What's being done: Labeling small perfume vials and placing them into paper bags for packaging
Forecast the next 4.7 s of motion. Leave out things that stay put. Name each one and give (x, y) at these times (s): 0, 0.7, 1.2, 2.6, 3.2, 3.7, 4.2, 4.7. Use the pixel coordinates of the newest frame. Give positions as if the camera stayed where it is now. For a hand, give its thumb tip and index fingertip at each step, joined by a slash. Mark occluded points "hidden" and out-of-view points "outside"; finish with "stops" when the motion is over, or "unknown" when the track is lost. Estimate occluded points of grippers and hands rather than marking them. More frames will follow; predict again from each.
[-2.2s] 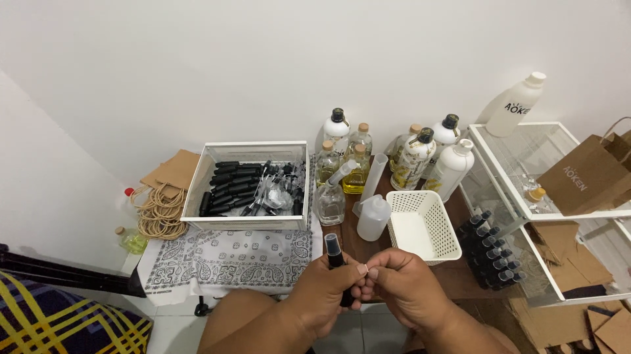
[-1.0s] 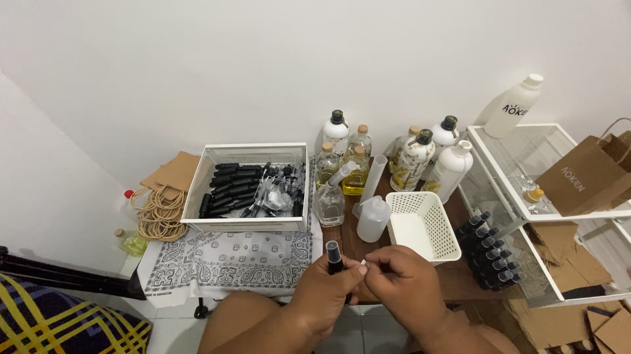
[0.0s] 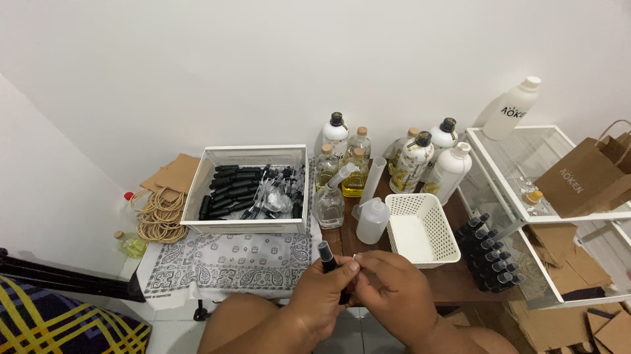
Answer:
small clear label sticker: (354, 258) (347, 274) (349, 274) (352, 277) (350, 279) (355, 273) (358, 279) hidden
left hand: (354, 262)/(349, 264) (349, 270)/(350, 273) (352, 268)/(352, 262) (353, 278)/(340, 263) (351, 284)/(344, 266) (352, 275)/(349, 258) (356, 281)/(353, 269) (340, 271)/(333, 262)
right hand: (363, 274)/(357, 258) (349, 284)/(351, 289) (352, 280)/(367, 246) (359, 283)/(374, 251) (358, 284)/(367, 257) (361, 276)/(369, 245) (361, 282)/(369, 251) (431, 233)/(451, 216)

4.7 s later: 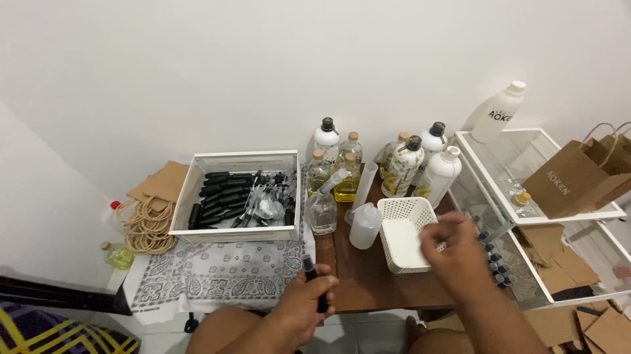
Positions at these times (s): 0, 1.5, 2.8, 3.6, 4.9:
small black spray vial: (314, 283) (274, 275) (274, 278) (289, 288) (286, 286)
left hand: (333, 279)/(326, 270) (289, 268)/(283, 264) (286, 273)/(282, 266) (287, 296)/(296, 275) (303, 285)/(295, 276)
right hand: (424, 239)/(443, 221) (533, 209)/(546, 207) (492, 210)/(495, 183) (316, 291)/(323, 284) (314, 285)/(322, 273)

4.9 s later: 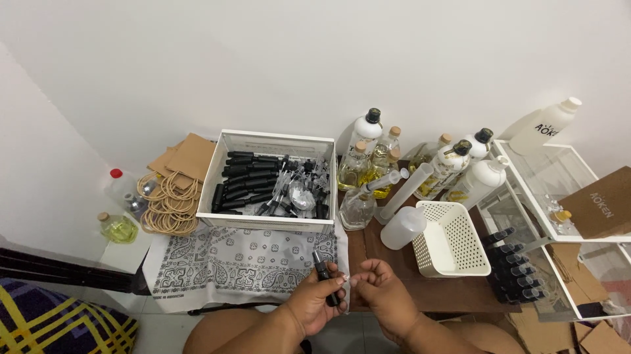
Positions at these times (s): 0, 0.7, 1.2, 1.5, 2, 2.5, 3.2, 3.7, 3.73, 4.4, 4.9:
small black spray vial: (325, 279) (343, 273) stops
left hand: (344, 280)/(335, 269) (338, 287)/(347, 267) (343, 291)/(350, 265) (342, 293)/(352, 264) (344, 287)/(345, 262) (350, 293)/(348, 261) (344, 278)/(350, 262) stops

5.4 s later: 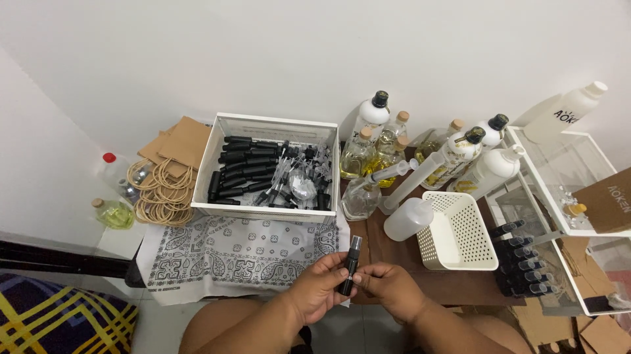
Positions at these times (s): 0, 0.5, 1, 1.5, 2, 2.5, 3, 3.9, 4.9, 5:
small black spray vial: (351, 265) (355, 269) (354, 284) (360, 282) (358, 277) (362, 273) (418, 253) (510, 289) stops
left hand: (349, 270)/(350, 258) (352, 274)/(356, 260) (351, 271)/(357, 270) (358, 287)/(365, 272) (358, 286)/(358, 278) (354, 272)/(361, 272) (344, 275)/(349, 259) (342, 291)/(324, 254) stops
right hand: (354, 276)/(353, 281) (353, 284)/(351, 286) (364, 288)/(359, 271) (362, 286)/(358, 276) (368, 272)/(365, 267) (374, 267)/(372, 261) (423, 256)/(424, 244) (509, 288)/(514, 280) (509, 287)/(517, 277) (510, 285)/(520, 277)

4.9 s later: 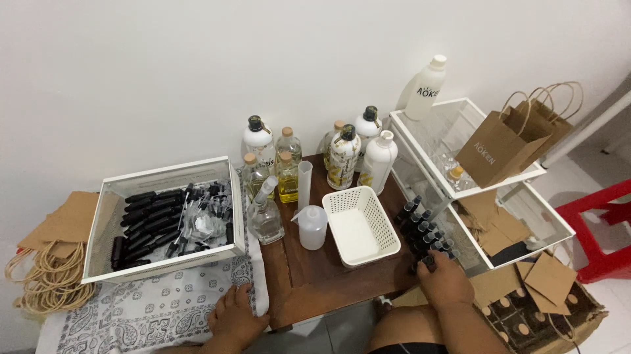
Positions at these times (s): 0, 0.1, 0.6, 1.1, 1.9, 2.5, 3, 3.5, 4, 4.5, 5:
brown paper bag with handles: (543, 130) (543, 130) (543, 130) (543, 130) (543, 130) (541, 133) (470, 170) (371, 222) (218, 302) (204, 312) (205, 316)
left hand: (268, 318)/(248, 286) (268, 317)/(248, 287) (268, 315)/(251, 288) (269, 297)/(247, 287) (267, 301)/(246, 283) (264, 308)/(245, 285) (264, 302)/(245, 283) (257, 290)/(246, 275) (197, 306)/(248, 285) (183, 293)/(231, 280) (193, 293)/(238, 282)
right hand: (420, 265)/(429, 252) (420, 264)/(432, 252) (422, 264)/(428, 252) (421, 264)/(432, 251) (550, 166)/(560, 159) (546, 134)/(555, 123) unknown

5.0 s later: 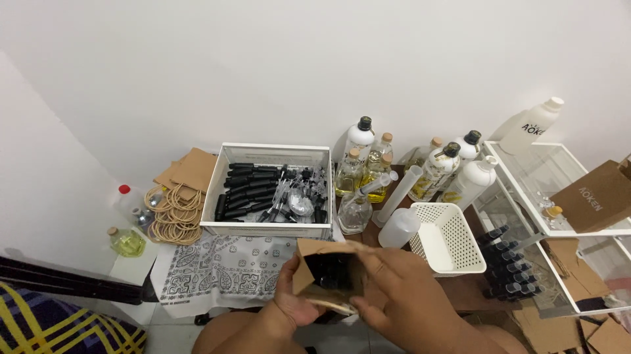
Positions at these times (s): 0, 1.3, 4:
brown paper bag with handles: (330, 274) (342, 271) (345, 270)
right hand: (352, 299)/(352, 250) (375, 292)/(354, 281) outside

